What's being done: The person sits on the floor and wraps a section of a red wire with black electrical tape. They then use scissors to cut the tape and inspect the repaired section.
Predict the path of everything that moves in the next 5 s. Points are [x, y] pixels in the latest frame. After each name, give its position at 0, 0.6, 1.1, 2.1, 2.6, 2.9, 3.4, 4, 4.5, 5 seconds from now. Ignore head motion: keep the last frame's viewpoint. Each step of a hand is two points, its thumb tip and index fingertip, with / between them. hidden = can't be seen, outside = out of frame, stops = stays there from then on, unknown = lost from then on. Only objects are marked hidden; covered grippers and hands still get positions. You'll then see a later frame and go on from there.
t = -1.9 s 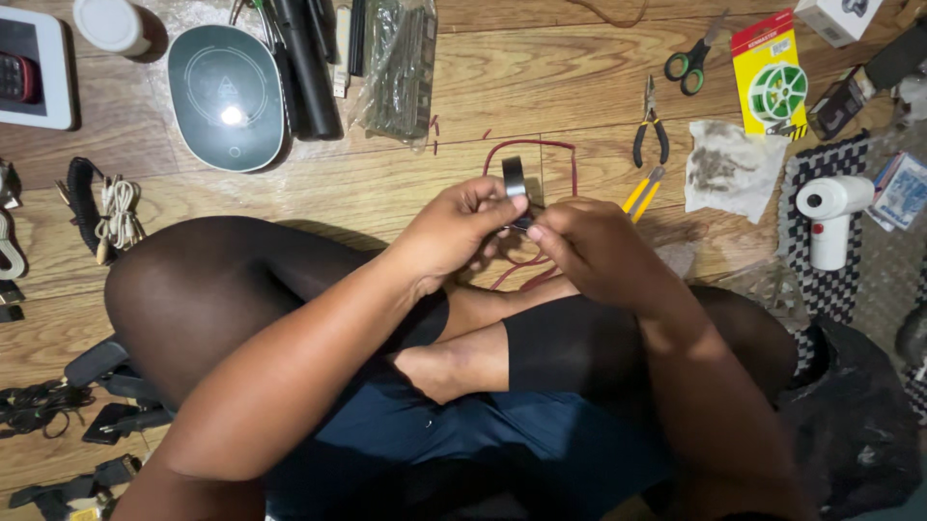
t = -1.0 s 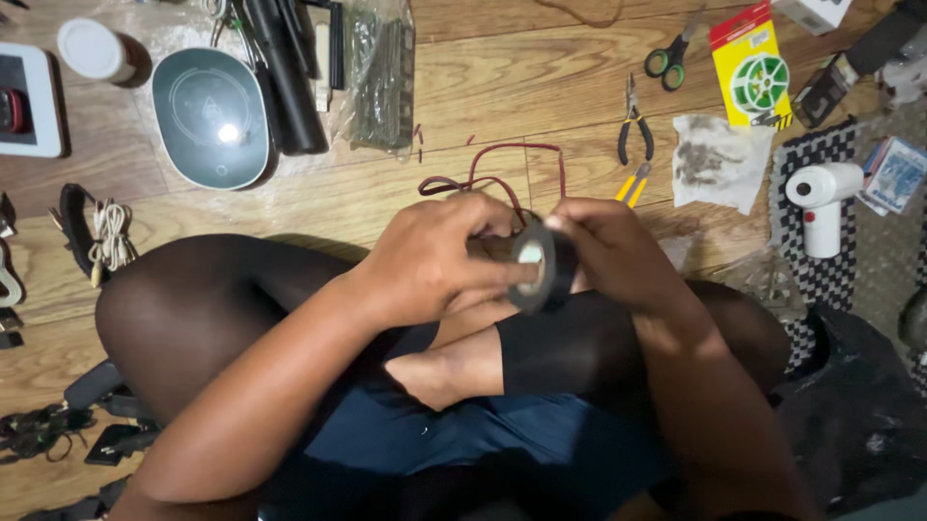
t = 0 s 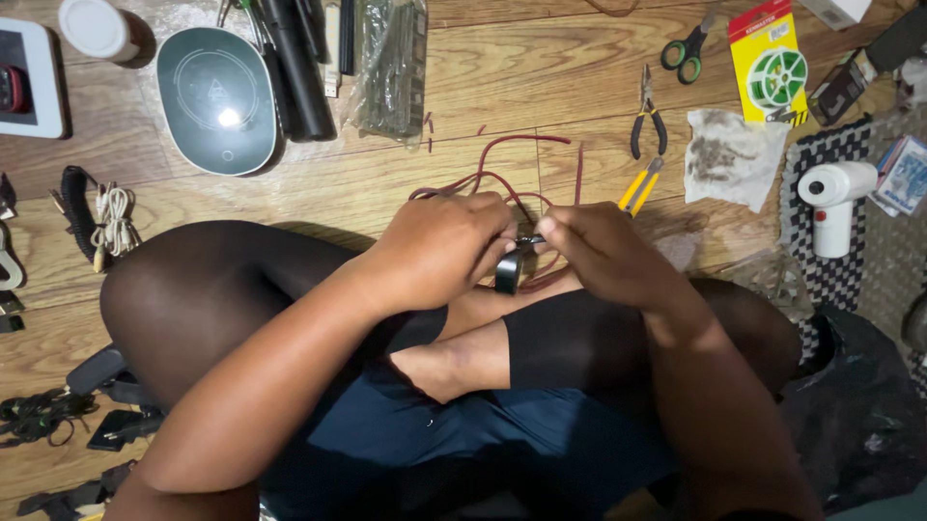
black electrical tape roll: [508, 272] [507, 281] [523, 220] [516, 173] [505, 173] [506, 161] [530, 277] [525, 238] [519, 232] [516, 234]
red wire: [526, 240] [520, 235] [523, 224] [523, 223] [522, 228] [524, 230] [531, 217] [529, 227] [529, 220] [530, 215]
left hand: [505, 251]/[500, 235] [514, 243]/[498, 238] [524, 248]/[517, 216] [504, 223]/[479, 133] [527, 205]/[524, 187] [511, 187]/[524, 182] [501, 298]/[554, 240] [516, 246]/[507, 232] [510, 240]/[512, 223] [515, 220]/[517, 221]
right hand: [544, 229]/[546, 247] [529, 238]/[537, 244] [545, 227]/[547, 232] [542, 223]/[549, 251] [535, 233]/[535, 247] [539, 230]/[543, 247] [553, 217]/[556, 238] [537, 232]/[541, 248] [545, 223]/[552, 247] [543, 220]/[545, 225]

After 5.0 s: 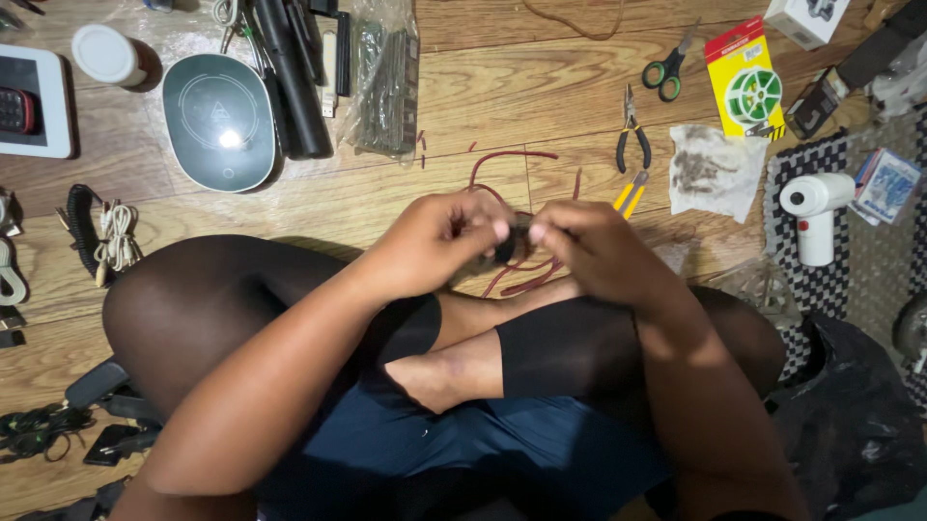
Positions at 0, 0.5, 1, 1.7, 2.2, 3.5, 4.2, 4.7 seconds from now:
black electrical tape roll: [508, 245] [504, 247] [486, 174] [534, 267] hidden [489, 263] [495, 262] [499, 262]
red wire: [521, 227] [507, 240] [500, 241] [527, 215] [515, 234] [506, 239] [506, 233] [513, 235]
left hand: [507, 231]/[510, 233] [501, 193]/[503, 259] [489, 181]/[500, 205] [488, 295]/[521, 280] [504, 239]/[499, 225] [500, 251]/[487, 240] [501, 245]/[497, 230] [504, 239]/[493, 234]
right hand: [534, 232]/[536, 237] [518, 238]/[524, 240] [509, 248]/[510, 256] [541, 223]/[537, 244] [528, 244]/[528, 238] [522, 247]/[522, 243] [520, 231]/[520, 237] [522, 238]/[525, 243]

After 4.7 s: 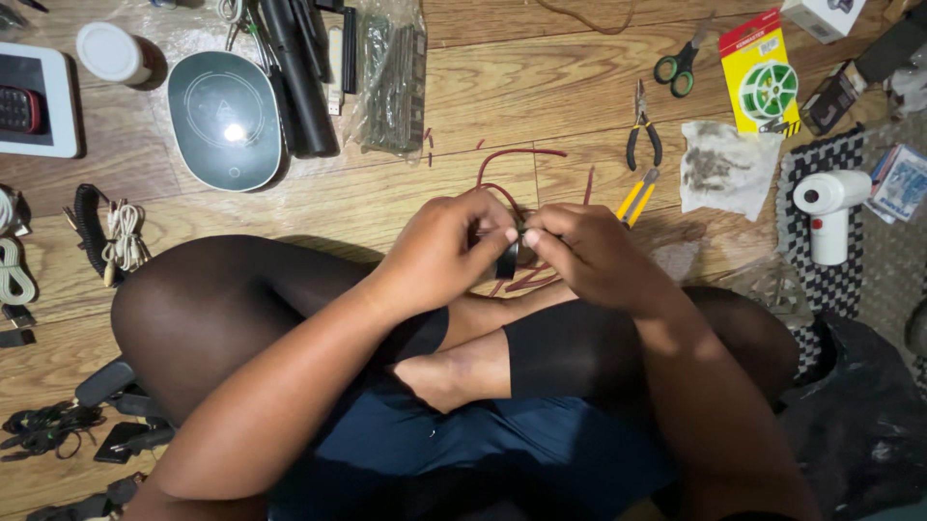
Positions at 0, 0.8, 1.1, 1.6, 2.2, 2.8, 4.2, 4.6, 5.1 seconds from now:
black electrical tape roll: [507, 260] [507, 183] [508, 186] [511, 198] [529, 214] [507, 270] [495, 249] [491, 243] [511, 202]
red wire: [521, 233] [506, 234] [511, 251] [526, 254] [535, 218] [540, 237] [540, 204] [538, 219] [528, 227]
left hand: [512, 237]/[502, 233] [505, 205]/[506, 203] [504, 206]/[511, 189] [503, 242]/[513, 171] [511, 319]/[544, 231] [523, 240]/[511, 238] [516, 207]/[509, 228] [493, 214]/[520, 190] [521, 242]/[504, 225]
right hand: [531, 237]/[534, 242] [516, 253]/[524, 249] [525, 263]/[531, 265] [543, 248]/[548, 278] [557, 238]/[558, 263] [559, 216]/[548, 246] [575, 195]/[581, 184] [571, 208]/[563, 190] [537, 226]/[538, 236]

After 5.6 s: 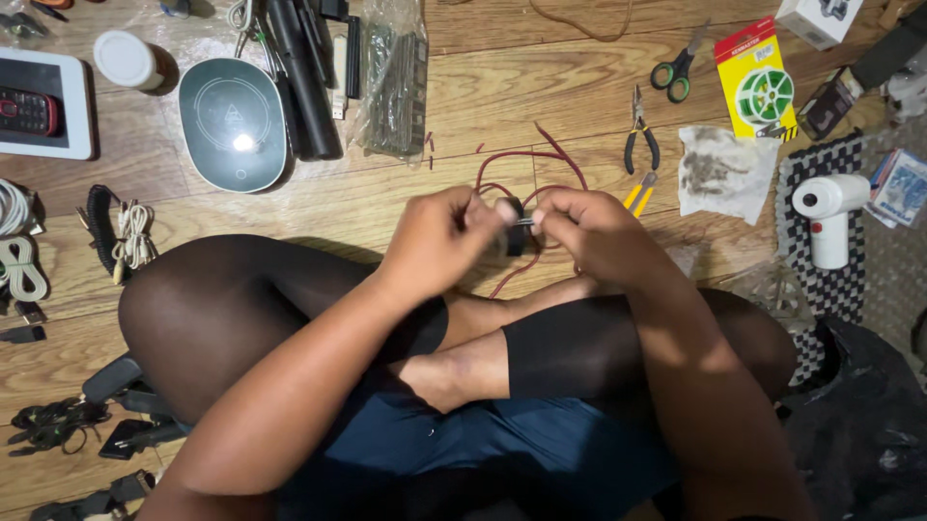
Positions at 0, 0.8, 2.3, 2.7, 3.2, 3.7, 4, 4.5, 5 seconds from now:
black electrical tape roll: [514, 232] [493, 197] [508, 236] [517, 275] [517, 186] [508, 192] [496, 166] [491, 186] [506, 192]
red wire: [523, 221] [533, 217] [521, 231] [514, 243] [558, 176] [546, 168] [543, 169] [489, 149] [542, 183]
left hand: [508, 213]/[482, 231] [528, 238]/[523, 222] [518, 260]/[512, 211] [505, 260]/[496, 250] [490, 174]/[487, 185] [483, 178]/[486, 186] [458, 151]/[469, 159] [469, 168]/[482, 181] [460, 169]/[473, 177]
right hand: [536, 221]/[532, 235] [528, 246]/[529, 251] [542, 230]/[539, 246] [523, 253]/[531, 245] [662, 80]/[669, 77] [679, 69]/[699, 76] [582, 64]/[582, 61] [507, 187]/[521, 185] [595, 110]/[592, 106]

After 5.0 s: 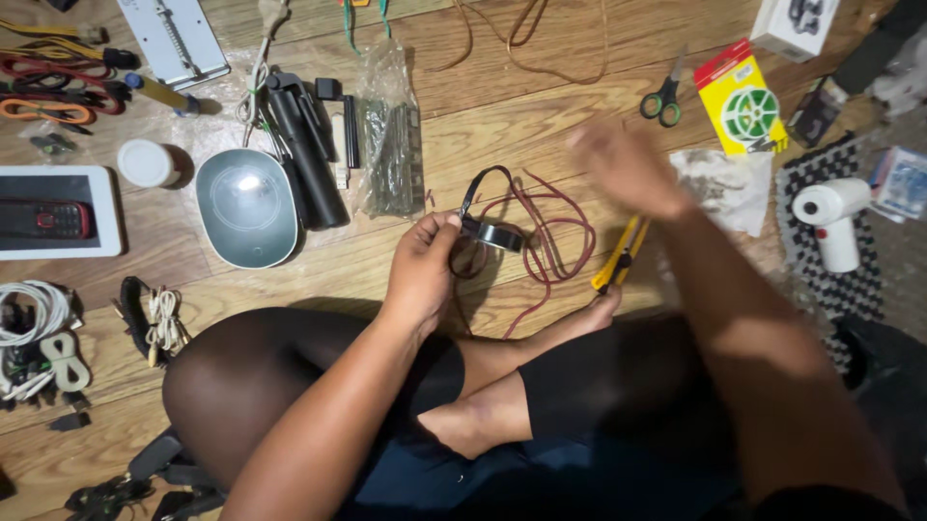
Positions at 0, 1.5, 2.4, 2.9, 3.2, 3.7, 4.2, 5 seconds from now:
black electrical tape roll: [500, 236] [506, 215] [499, 252] [498, 251] [494, 254] [498, 245] [511, 241] [507, 251]
red wire: [533, 224] [533, 222] [529, 228] [528, 223] [524, 223] [526, 229] [528, 222] [511, 206]
green and black scissors: [666, 94] [478, 284] [478, 282] [482, 277] [483, 277] [485, 276] [495, 284] [549, 258]
right hand: [577, 147]/[574, 142] [482, 307]/[465, 302] [475, 306]/[465, 303] [485, 299]/[472, 297] [488, 294]/[476, 297] [493, 294]/[477, 298] [522, 305]/[477, 302] [520, 271]/[532, 237]

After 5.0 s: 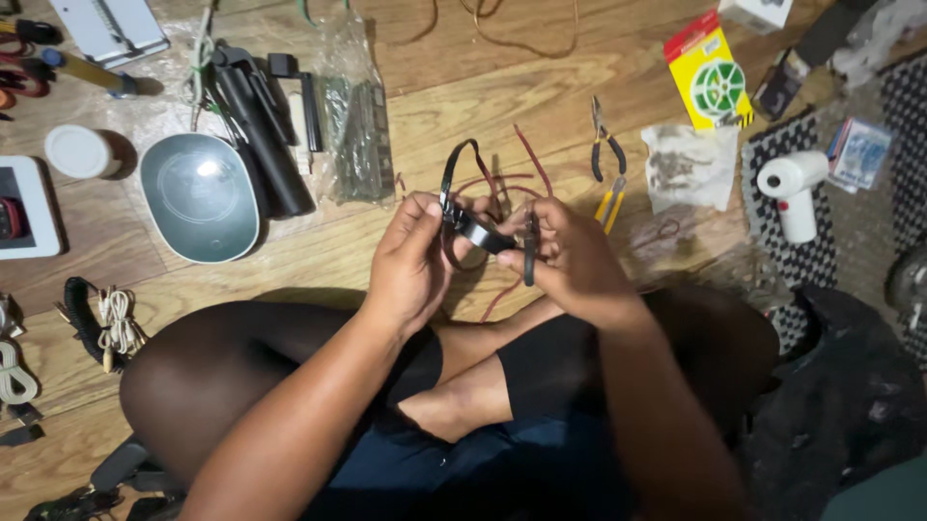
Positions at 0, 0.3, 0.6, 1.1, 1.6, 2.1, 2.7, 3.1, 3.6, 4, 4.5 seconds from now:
black electrical tape roll: [487, 237] [531, 139] [541, 108] stops
red wire: [490, 188] [483, 216] [475, 202] [481, 187] [497, 238] [497, 250] [493, 230] [497, 205] [549, 225] [462, 201] [462, 236]
green and black scissors: [530, 243] [558, 155] [566, 120] [641, 83] [629, 86] stops
left hand: [433, 204]/[445, 207] [424, 196]/[435, 204] [431, 193]/[435, 206] [435, 198]/[435, 208] [489, 259]/[465, 252] [475, 282]/[471, 272] [483, 226]/[469, 248] [408, 193]/[415, 213] [285, 296]/[262, 302] [28, 224]/[81, 268] outside/[11, 332]
right hand: [500, 256]/[512, 220] [555, 158]/[563, 134] [550, 129]/[567, 102] [624, 102]/[649, 104] [513, 238]/[519, 238] [510, 261]/[537, 277] [500, 243]/[508, 230] [603, 229]/[586, 203] [917, 202]/outside outside outside

